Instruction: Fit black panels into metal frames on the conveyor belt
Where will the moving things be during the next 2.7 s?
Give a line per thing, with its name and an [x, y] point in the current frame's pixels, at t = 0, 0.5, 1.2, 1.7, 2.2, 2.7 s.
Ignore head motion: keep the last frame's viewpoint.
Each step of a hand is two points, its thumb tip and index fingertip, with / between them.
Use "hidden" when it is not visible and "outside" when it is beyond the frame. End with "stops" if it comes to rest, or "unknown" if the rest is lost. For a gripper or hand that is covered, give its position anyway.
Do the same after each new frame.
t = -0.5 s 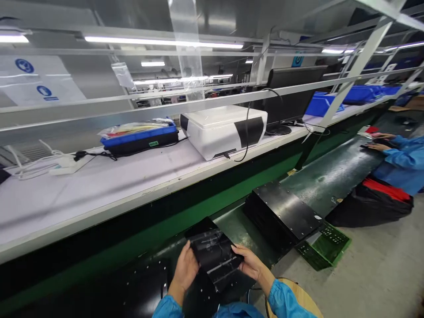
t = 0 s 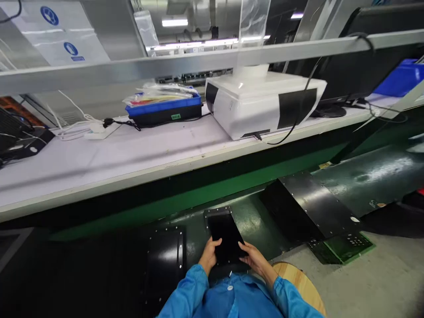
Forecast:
left hand: [222, 238]/[219, 231] [218, 238]/[216, 233] [220, 252]/[213, 259] unknown
right hand: [237, 240]/[235, 242] [233, 242]/[233, 243] [234, 247]/[233, 245] [235, 256]/[237, 248] [240, 255]/[238, 249] [237, 253]/[242, 250]

